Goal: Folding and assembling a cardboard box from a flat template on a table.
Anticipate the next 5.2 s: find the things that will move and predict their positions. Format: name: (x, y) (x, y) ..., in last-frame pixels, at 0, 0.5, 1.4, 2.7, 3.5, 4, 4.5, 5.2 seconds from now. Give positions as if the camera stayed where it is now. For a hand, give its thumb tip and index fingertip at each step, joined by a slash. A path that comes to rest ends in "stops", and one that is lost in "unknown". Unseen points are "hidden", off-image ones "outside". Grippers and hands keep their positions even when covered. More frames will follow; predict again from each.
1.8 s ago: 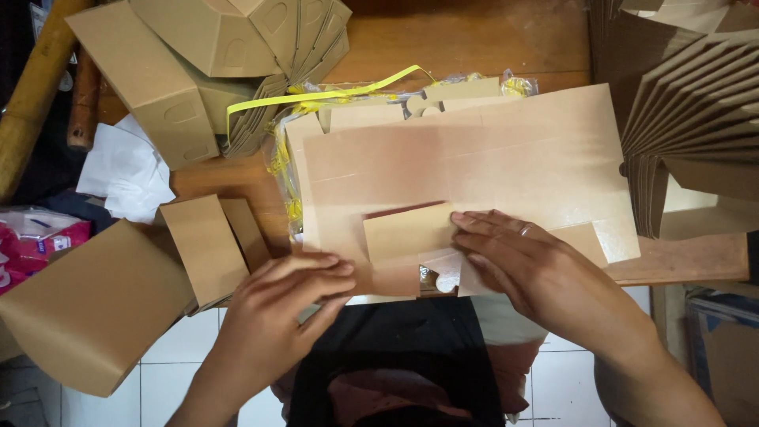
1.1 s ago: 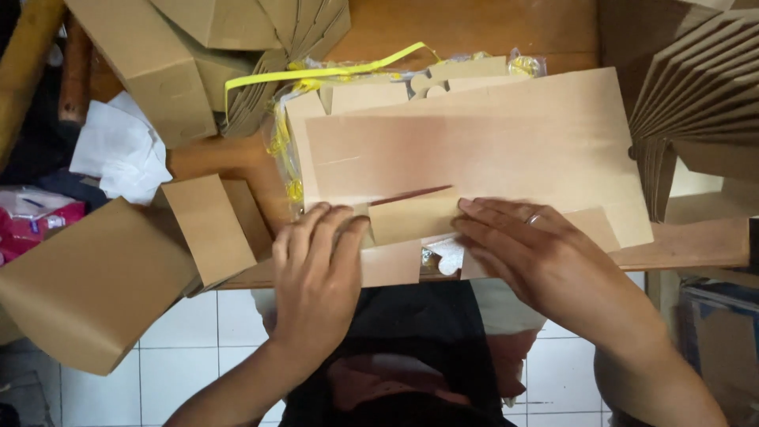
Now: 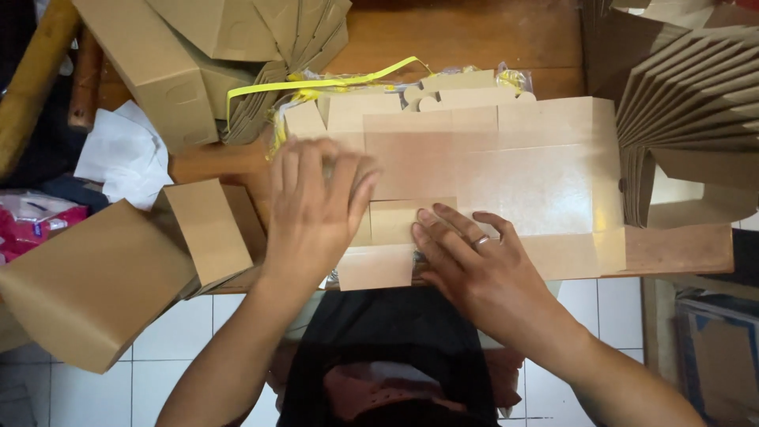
left hand: (376, 174)/(355, 160) (379, 204)/(363, 163) (393, 223)/(360, 162) (400, 217)/(399, 172) (398, 215)/(399, 171) (401, 219)/(402, 175) (422, 227)/(406, 173) (416, 225)/(407, 181)
right hand: (421, 269)/(415, 233) (419, 257)/(410, 231) (404, 169)/(409, 110) (418, 237)/(415, 175) (418, 238)/(415, 177) (418, 238)/(416, 179) (497, 284)/(492, 229) (491, 271)/(465, 242)

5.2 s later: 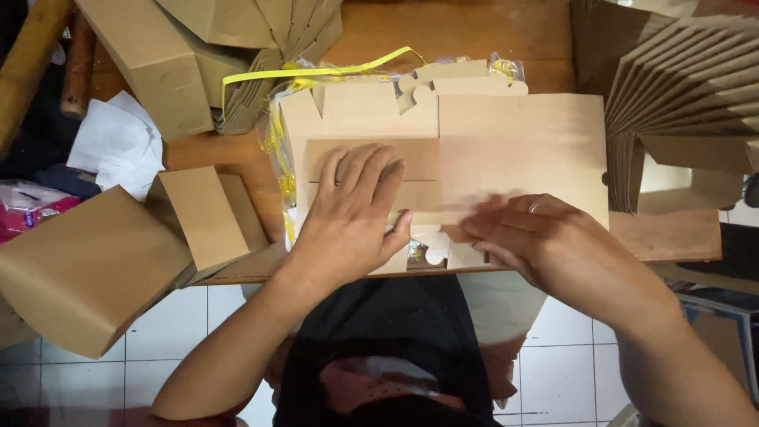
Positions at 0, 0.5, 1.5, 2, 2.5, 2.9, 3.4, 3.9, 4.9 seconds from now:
left hand: (409, 212)/(400, 167) (408, 212)/(398, 164) (407, 213)/(399, 163) (408, 213)/(399, 164) (410, 211)/(406, 149) (410, 213)/(406, 149) (412, 210)/(407, 148) (424, 204)/(438, 147) (443, 203)/(444, 156)
right hand: (483, 256)/(457, 227) (454, 210)/(459, 139) (463, 216)/(474, 129) (464, 216)/(477, 130) (452, 198)/(455, 97) (446, 198)/(465, 87) (450, 199)/(444, 149) (455, 211)/(450, 147) (518, 172)/(524, 159)

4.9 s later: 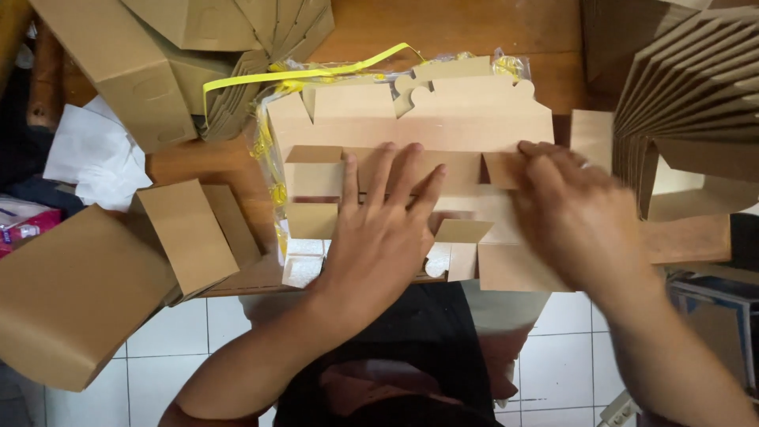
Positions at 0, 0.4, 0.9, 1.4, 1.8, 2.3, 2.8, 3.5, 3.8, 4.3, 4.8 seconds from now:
brown cardboard box template: (453, 199) (452, 205) (456, 199) (449, 197) (450, 199) (448, 200) (434, 195) (394, 183) (397, 187) (402, 184) (397, 173)
left hand: (443, 218)/(444, 168) (458, 217)/(470, 176) (487, 220)/(492, 177) (479, 220)/(486, 180) (495, 228)/(486, 180) (488, 233)/(483, 181) (458, 226)/(470, 187) (470, 218)/(458, 165) (465, 217)/(461, 169) (464, 215)/(458, 169) (455, 207)/(461, 177)
right hand: (522, 183)/(528, 169) (498, 213)/(505, 163) (493, 301)/(494, 190) (541, 288)/(509, 245) (529, 245)/(519, 186) (529, 242)/(541, 155) (521, 239)/(533, 176) (550, 197)/(571, 187) (519, 234)/(535, 209) (512, 350)/(532, 289) (519, 267)/(512, 234)

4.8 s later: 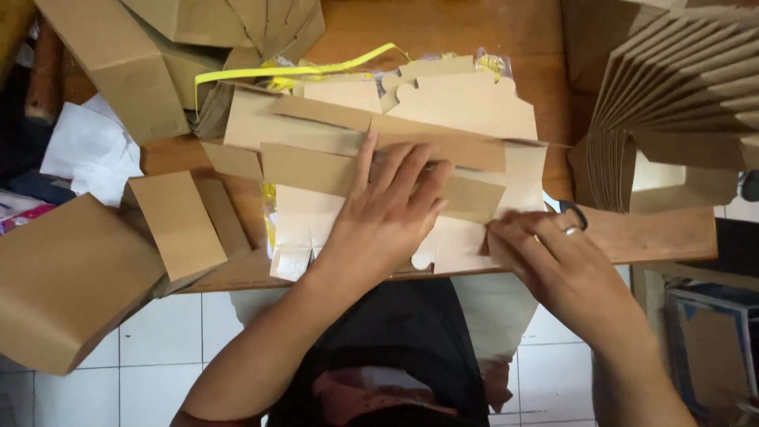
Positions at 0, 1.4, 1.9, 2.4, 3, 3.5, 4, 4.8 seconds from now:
brown cardboard box template: (382, 164) (406, 205) (442, 146) (446, 130) (445, 144) stops
left hand: (438, 197)/(442, 165) (430, 282)/(443, 287) (388, 224)/(427, 193) (417, 255)/(408, 209) (409, 229)/(405, 199) (454, 295)/(449, 232) (450, 300)/(434, 234) (450, 290)/(437, 235)
right hand: (502, 256)/(494, 223) (539, 200)/(532, 181) (528, 210)/(521, 192) (477, 267)/(489, 210) (475, 248)/(487, 211) (457, 259)/(460, 232) (464, 258)/(463, 233) (466, 262)/(460, 237)

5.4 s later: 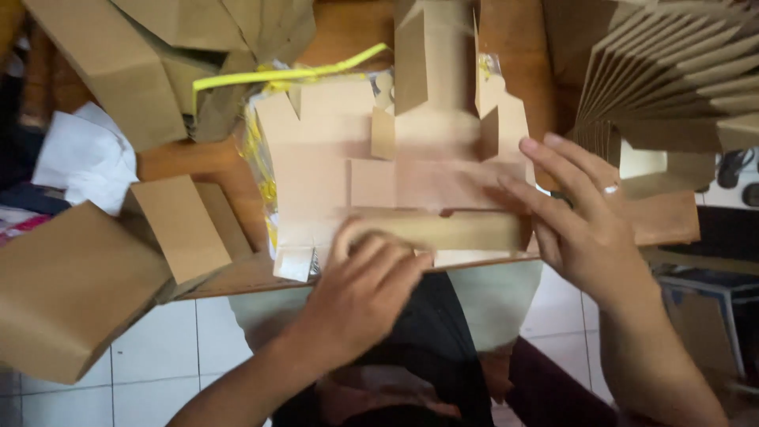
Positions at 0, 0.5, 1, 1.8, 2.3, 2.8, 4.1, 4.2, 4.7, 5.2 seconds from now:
brown cardboard box template: (441, 140) (432, 150) (441, 174) (441, 179) (451, 148) (445, 144) (446, 177) (446, 189) (455, 217) (458, 182)
left hand: (412, 271)/(429, 249) (403, 275)/(412, 274) (367, 218)/(412, 207) (367, 240)/(402, 218) (410, 196)/(355, 136) (414, 203)/(359, 127) (324, 207)/(373, 165) (324, 220)/(371, 178) (374, 277)/(380, 207) (414, 231)/(397, 204)
right hand: (534, 201)/(505, 182) (542, 211)/(507, 169) (538, 266)/(501, 209) (521, 229)/(504, 200) (500, 195)/(507, 182) (492, 187)/(531, 165) (519, 172)/(503, 148) (541, 203)/(501, 160) (573, 255)/(500, 191) (512, 240)/(520, 213)

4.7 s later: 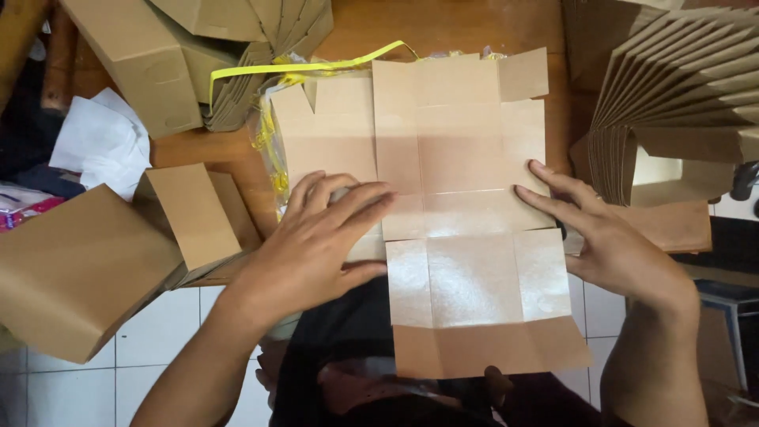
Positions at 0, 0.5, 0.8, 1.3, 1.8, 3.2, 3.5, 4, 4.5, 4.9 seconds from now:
brown cardboard box template: (467, 213) (471, 178) (466, 211) (473, 153) (462, 153) (436, 196) (451, 205) (450, 223) (446, 233) (446, 239)
left hand: (384, 269)/(393, 200) (426, 225)/(410, 198) (362, 228)/(423, 193) (427, 199)/(377, 137) (478, 251)/(469, 201) (383, 171)/(343, 102) (401, 169)/(373, 103) (399, 129)/(361, 33) (389, 150)/(392, 81) (401, 174)/(404, 161)
right hand: (584, 257)/(514, 189) (523, 239)/(532, 212) (533, 217)/(508, 195) (508, 196)/(559, 154) (485, 196)/(506, 150) (533, 211)/(499, 217) (538, 122)/(590, 53) (517, 111)/(519, 94) (484, 138)/(486, 118) (482, 182)/(471, 141)

